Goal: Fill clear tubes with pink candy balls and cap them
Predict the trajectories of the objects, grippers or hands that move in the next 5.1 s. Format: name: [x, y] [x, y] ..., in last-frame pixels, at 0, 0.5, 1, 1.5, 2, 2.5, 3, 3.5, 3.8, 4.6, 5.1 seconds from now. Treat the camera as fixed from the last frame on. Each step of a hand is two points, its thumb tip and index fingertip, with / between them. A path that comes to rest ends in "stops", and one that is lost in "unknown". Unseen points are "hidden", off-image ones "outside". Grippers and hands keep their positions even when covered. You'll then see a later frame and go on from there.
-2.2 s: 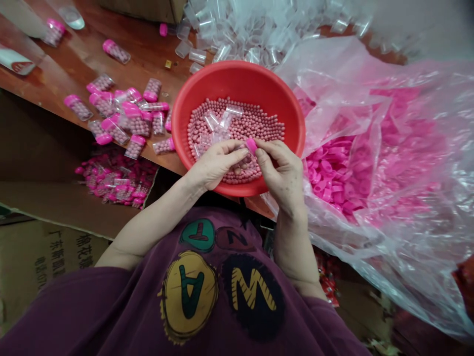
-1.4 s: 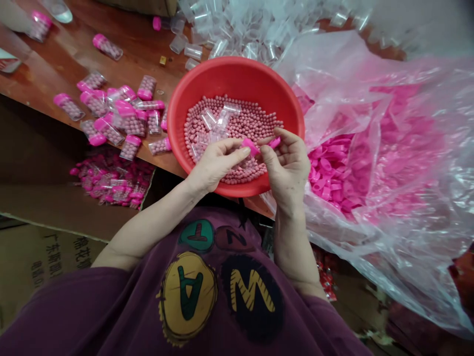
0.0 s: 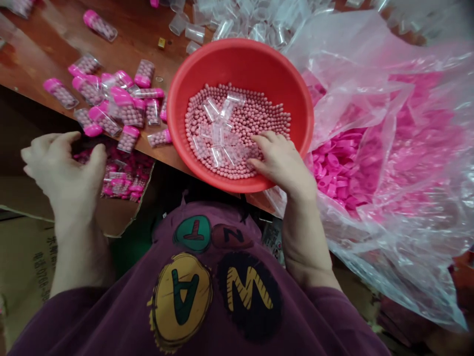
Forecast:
clear candy tube: [252, 151] [264, 143] [267, 141] [271, 140] [261, 154] [254, 156] [252, 151] [245, 143] [244, 142] [250, 146] [245, 153]
pink tube cap: hidden hidden hidden hidden [355, 151] [270, 148] [263, 141] [257, 130] [255, 133] [260, 136] [250, 136]
left hand: [206, 120]/[206, 95] [259, 150]/[264, 142] [254, 144]/[258, 151] [273, 157]/[275, 142] [265, 156]/[269, 151] [264, 147]/[266, 149] [257, 152]/[263, 143] [256, 137]/[258, 136] [255, 138]/[256, 133] [260, 140]/[257, 137] [267, 140]/[255, 142]
right hand: [254, 156]/[249, 144] [268, 136]/[268, 140] [363, 170]/[349, 170] [327, 160]/[337, 152] [350, 148]/[348, 145] [272, 155]/[269, 142] [268, 147]/[257, 141] [264, 134]/[258, 129] [261, 139]/[249, 133] [257, 149]/[260, 124] [235, 156]/[244, 135]

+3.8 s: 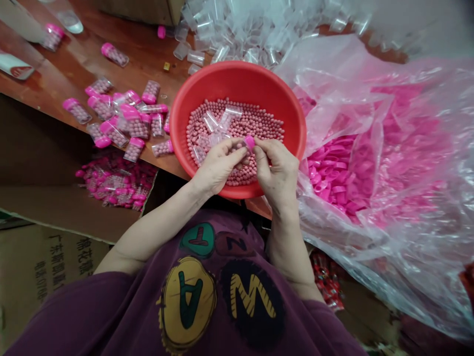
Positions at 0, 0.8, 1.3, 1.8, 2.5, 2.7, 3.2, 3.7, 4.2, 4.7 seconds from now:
clear candy tube: [241, 150] [246, 154] [242, 160] hidden hidden hidden hidden hidden hidden hidden
clear candy tube: hidden hidden hidden [227, 117] [259, 142] [261, 142] [267, 143] [273, 143] [254, 155] [240, 156]
pink tube cap: hidden hidden hidden hidden hidden hidden hidden hidden [283, 133] [253, 143]
left hand: [250, 147]/[251, 142] [255, 149]/[252, 145] [262, 148]/[251, 150] unknown
right hand: [256, 148]/[245, 143] [252, 157]/[255, 134] [233, 164]/[241, 144] [233, 119]/[222, 117] [256, 145]/[263, 150] [261, 144]/[271, 156] [350, 168]/[336, 166] [331, 167]/[327, 162] [287, 132]/[286, 122] [256, 152]/[253, 142]

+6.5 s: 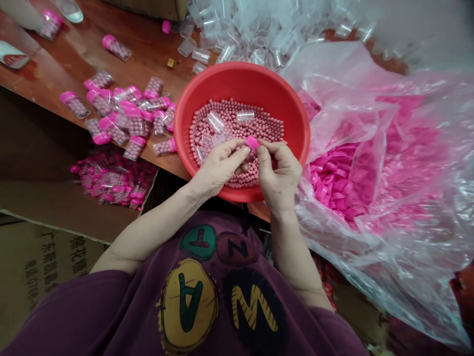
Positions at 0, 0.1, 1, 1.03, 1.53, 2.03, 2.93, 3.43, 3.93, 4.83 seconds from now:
clear candy tube: [244, 153] [246, 152] [248, 155] [246, 155] [245, 158] [245, 155] [189, 121] [159, 103] stops
pink tube cap: [252, 143] [253, 142] [256, 147] [254, 146] [251, 146] [254, 144] [196, 112] [171, 97] stops
clear candy tube: [245, 117] [245, 117] [245, 117] [245, 117] [245, 117] [245, 117] [246, 117] [254, 129] [260, 134] [278, 150]
left hand: [252, 146]/[257, 148] [253, 145]/[258, 148] [258, 150]/[258, 154] [258, 149]/[258, 153] [261, 152]/[254, 158] [255, 152]/[254, 154] [180, 82]/[170, 62] [238, 137]/[245, 136] [244, 124]/[236, 128] [279, 151]/[285, 149]
right hand: [260, 147]/[255, 144] [261, 145]/[255, 144] [264, 161]/[260, 147] [267, 160]/[267, 142] [239, 166]/[250, 137] [239, 164]/[250, 131] [251, 119]/[245, 120] [270, 144]/[268, 126] [343, 188]/[336, 180] [351, 155]/[352, 158]

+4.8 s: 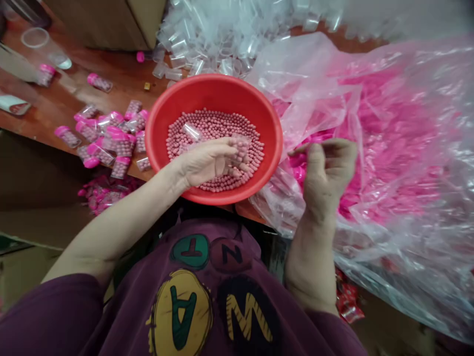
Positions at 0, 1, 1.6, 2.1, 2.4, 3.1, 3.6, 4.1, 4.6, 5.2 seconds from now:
clear candy tube: [238, 148] [205, 150] [205, 153] [207, 150] [211, 152] [211, 157] [212, 157] [218, 160] [210, 159] hidden
pink tube cap: hidden [221, 150] [224, 160] [228, 154] [220, 142] [219, 149] [219, 148] [226, 149] [217, 150] hidden
left hand: [241, 150]/[247, 147] [225, 157]/[214, 149] [218, 162]/[211, 152] [217, 158]/[213, 145] [220, 156]/[220, 147] [220, 157]/[221, 155] [221, 155]/[221, 153] [223, 158]/[223, 156] [217, 156]/[219, 149] [163, 129]/[167, 116]
right hand: [311, 143]/[316, 145] [225, 153]/[216, 145] [226, 171]/[212, 159] [223, 162]/[223, 151] [223, 148]/[221, 140] [224, 154]/[218, 153] [229, 160]/[217, 149] [217, 170]/[221, 144] [210, 171]/[212, 143] [195, 134]/[194, 130]

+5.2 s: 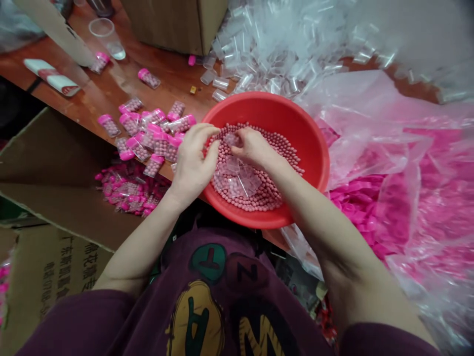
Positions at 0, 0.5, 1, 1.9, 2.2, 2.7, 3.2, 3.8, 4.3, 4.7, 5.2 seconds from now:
clear candy tube: [230, 139] [264, 171] [268, 178] [278, 196] [274, 197] [266, 196] [267, 188] [268, 189] [262, 190] [267, 190] [259, 189]
pink tube cap: hidden hidden hidden [372, 204] [282, 177] [278, 183] [293, 174] [278, 178] [269, 181] [275, 181] [263, 174]
left hand: [214, 142]/[220, 130] [251, 166]/[255, 169] [268, 176]/[274, 177] [279, 190]/[283, 191] [282, 188]/[280, 190] [275, 183]/[277, 191] [267, 170]/[278, 178] [280, 185]/[278, 186] [275, 182]/[277, 183] [276, 184]/[278, 184] [277, 180]/[272, 183]
right hand: [233, 147]/[231, 142] [274, 181]/[284, 155] [373, 224]/[360, 214] [335, 200]/[339, 181] [284, 184]/[284, 169] [284, 188]/[278, 177] [297, 182]/[290, 171] [282, 184]/[278, 176] [279, 194]/[268, 182] [267, 192]/[272, 170] [245, 190]/[259, 164]

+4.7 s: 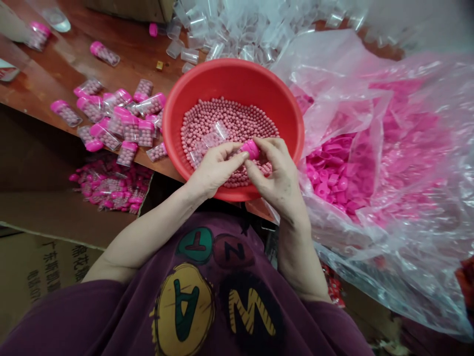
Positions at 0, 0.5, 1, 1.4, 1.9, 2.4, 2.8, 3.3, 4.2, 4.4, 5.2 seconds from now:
clear candy tube: [242, 157] [237, 160] [232, 149] [228, 153] [187, 130] [152, 110] [152, 110] [152, 110] [152, 110] [152, 110] hidden
pink tube cap: [250, 149] [240, 145] [239, 139] [236, 144] hidden hidden hidden hidden hidden hidden hidden
clear candy tube: hidden hidden hidden hidden [223, 130] [223, 125] [203, 114] [188, 109] [237, 151] [244, 160] [246, 160]
left hand: [252, 152]/[254, 151] [253, 148]/[248, 152] [242, 146]/[250, 139] [241, 146]/[244, 150] [160, 94]/[143, 78] [212, 124]/[215, 117] [209, 113]/[210, 110] [182, 99]/[184, 92] [236, 148]/[242, 146] [245, 156]/[250, 157] [254, 157]/[251, 153]
right hand: [244, 161]/[247, 139] [226, 166]/[236, 137] [231, 158]/[237, 130] [230, 157]/[232, 141] [221, 130]/[224, 128] [220, 132]/[226, 120] [236, 127]/[231, 114] [213, 126]/[209, 123] [241, 165]/[241, 144] [242, 173]/[244, 154] [316, 157]/[308, 156]

